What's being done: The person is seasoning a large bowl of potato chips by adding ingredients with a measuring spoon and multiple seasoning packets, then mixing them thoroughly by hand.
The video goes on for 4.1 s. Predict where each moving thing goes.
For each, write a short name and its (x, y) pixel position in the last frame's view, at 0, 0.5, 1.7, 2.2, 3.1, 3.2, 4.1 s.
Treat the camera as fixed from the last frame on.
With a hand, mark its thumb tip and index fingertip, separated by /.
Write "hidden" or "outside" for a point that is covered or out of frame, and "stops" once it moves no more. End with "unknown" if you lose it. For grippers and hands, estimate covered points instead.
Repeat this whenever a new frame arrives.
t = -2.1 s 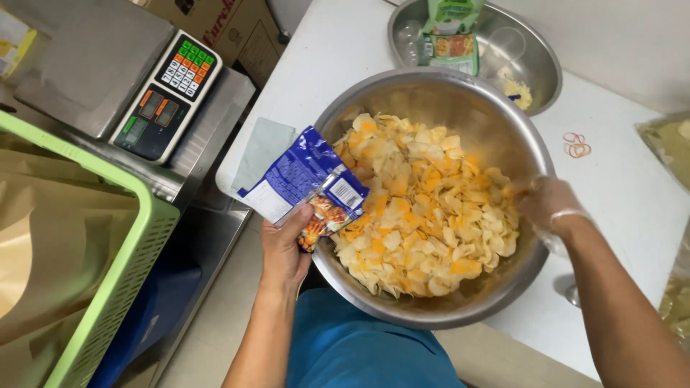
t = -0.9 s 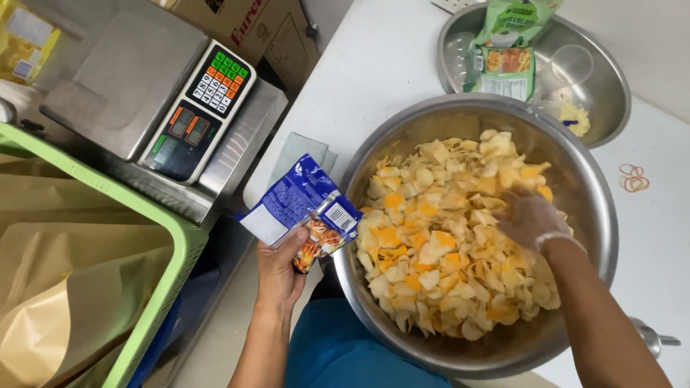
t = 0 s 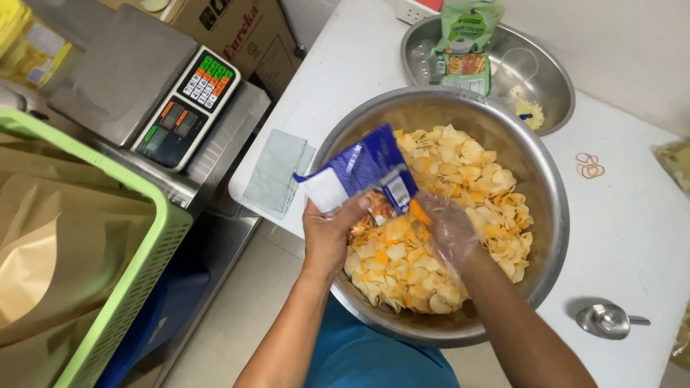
blue seasoning packet: (361, 180) (293, 187) (290, 186) (292, 201) (359, 193) (360, 194) (308, 186)
left hand: (376, 197)/(347, 174) (305, 197)/(283, 185) (296, 197)/(283, 181) (299, 214)/(285, 196) (373, 218)/(347, 189) (377, 219)/(350, 192) (310, 208)/(300, 181)
right hand: (411, 190)/(433, 194) (470, 140)/(474, 136) (475, 234)/(470, 235) (359, 242)/(356, 236) (410, 213)/(399, 196) (402, 207)/(395, 197) (466, 177)/(462, 177)

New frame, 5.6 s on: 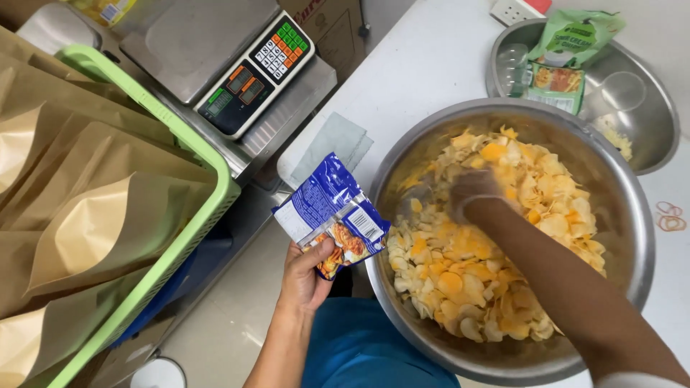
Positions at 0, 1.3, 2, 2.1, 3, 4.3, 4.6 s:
blue seasoning packet: (331, 216) (414, 200) (396, 195) (396, 193) (394, 192) (436, 231) (440, 231)
pile of potato chips: (487, 239) (492, 241) (492, 241) (492, 241) (499, 230) (507, 249) (507, 249)
left hand: (336, 240)/(329, 211) (437, 232)/(403, 196) (406, 225)/(388, 187) (403, 224)/(388, 187) (408, 219)/(385, 187) (451, 272)/(427, 229) (447, 267)/(423, 228)
right hand: (461, 206)/(463, 203) (477, 211)/(472, 203) (582, 198)/(599, 196) (577, 201)/(579, 193) (430, 298)/(430, 272) (481, 244)/(476, 247) (468, 241)/(455, 231)

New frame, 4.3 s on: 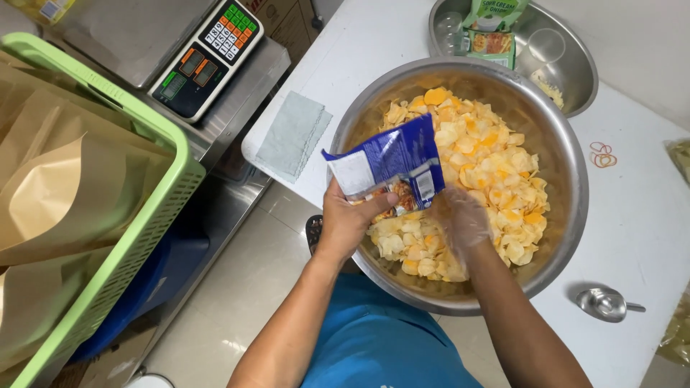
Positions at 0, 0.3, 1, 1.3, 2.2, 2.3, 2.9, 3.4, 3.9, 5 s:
blue seasoning packet: (387, 168) (390, 167) (355, 157) (361, 159) (319, 149) (321, 140) (322, 142) (309, 144) (320, 146) (428, 185)
pile of potato chips: (461, 181) (461, 181) (461, 181) (461, 181) (437, 195) (435, 186) (429, 193) (434, 177) (445, 190) (445, 187)
left hand: (404, 203)/(379, 169) (400, 199)/(375, 167) (365, 187)/(344, 156) (370, 189)/(351, 156) (335, 169)/(314, 149) (338, 162)/(317, 141) (338, 164)/(317, 144) (324, 166)/(303, 146) (336, 170)/(315, 146) (433, 219)/(414, 180)
right hand: (437, 189)/(433, 195) (424, 188)/(412, 182) (503, 222)/(502, 228) (519, 215)/(517, 215) (492, 183)/(483, 207) (494, 172)/(475, 195) (450, 240)/(458, 222) (374, 161)/(380, 149) (443, 251)/(429, 237) (443, 221)/(442, 210)

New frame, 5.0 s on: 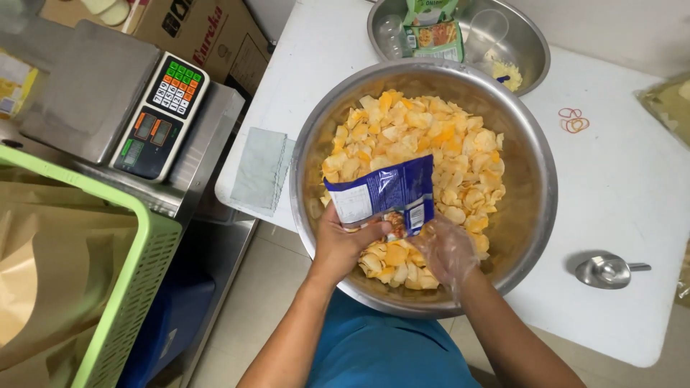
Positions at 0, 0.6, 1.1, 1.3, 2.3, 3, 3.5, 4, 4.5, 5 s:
blue seasoning packet: (384, 196) (340, 184) (313, 186) (303, 186) (286, 187) (313, 183) (408, 188) (355, 166) (309, 171) (291, 173)
pile of potato chips: (420, 183) (420, 183) (420, 183) (420, 183) (411, 196) stops
left hand: (396, 229)/(370, 194) (362, 209)/(330, 181) (326, 209)/(309, 183) (317, 211)/(300, 186) (299, 210)/(281, 186) (332, 206)/(308, 177) (415, 222)/(392, 184) (377, 195)/(345, 167) (328, 193)/(302, 171) (306, 198)/(284, 171)
right hand: (418, 223)/(415, 212) (449, 192)/(435, 183) (485, 172)/(472, 166) (457, 132)/(456, 116) (454, 147)/(457, 147) (400, 247)/(414, 205) (438, 203)/(434, 190) (429, 173)/(429, 164) (486, 131)/(482, 131) (423, 193)/(411, 192)

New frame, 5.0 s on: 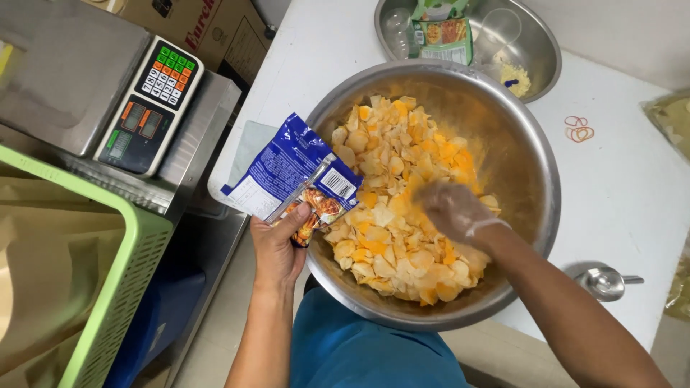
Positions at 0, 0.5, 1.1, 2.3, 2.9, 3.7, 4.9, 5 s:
blue seasoning packet: (293, 179) (243, 205) (274, 187) (282, 171) (374, 170) (289, 171) (260, 181) (260, 180)
left hand: (308, 208)/(285, 176) (261, 229)/(239, 205) (286, 211)/(268, 186) (298, 197)/(281, 170) (385, 203)/(355, 166) (315, 194)/(284, 171) (277, 199)/(255, 181) (276, 200)/(254, 183)
right hand: (428, 202)/(415, 199) (349, 135)/(356, 115) (442, 206)/(445, 166) (424, 241)/(417, 209) (419, 182)/(412, 181) (470, 155)/(463, 153) (480, 173)/(494, 175) (478, 174)/(491, 177)

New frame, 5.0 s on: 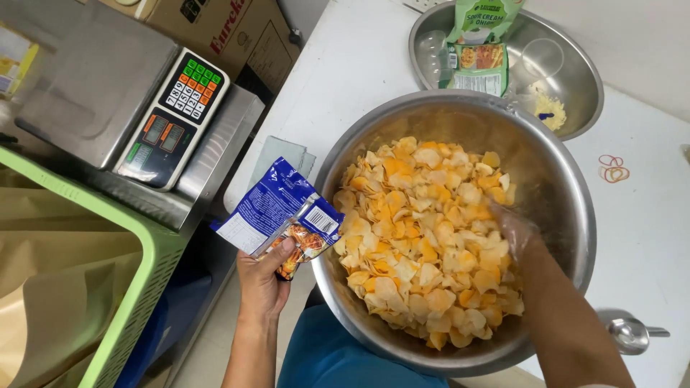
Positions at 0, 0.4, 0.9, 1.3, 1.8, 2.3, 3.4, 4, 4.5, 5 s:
blue seasoning packet: (281, 216) (279, 213) (287, 220) (279, 232) (282, 227) (251, 248) (357, 251) (368, 252) (339, 252) (352, 247)
pile of potato chips: (427, 239) (425, 237) (418, 236) (418, 241) (412, 223) (415, 217) (435, 220) stops
left hand: (296, 238)/(274, 217) (294, 235)/(274, 213) (302, 241)/(282, 219) (296, 250)/(276, 228) (297, 251)/(277, 226) (270, 264)/(247, 241) (378, 279)/(355, 247) (392, 290)/(358, 247) (366, 285)/(332, 248) (373, 284)/(338, 247)
right hand: (501, 207)/(513, 210) (500, 225)/(507, 235) (486, 215)/(466, 229) (445, 244)/(445, 246) (420, 220)/(440, 201) (335, 262)/(330, 249) (411, 293)/(407, 282) (480, 267)/(468, 259) (517, 282)/(514, 271) (407, 275)/(410, 243)

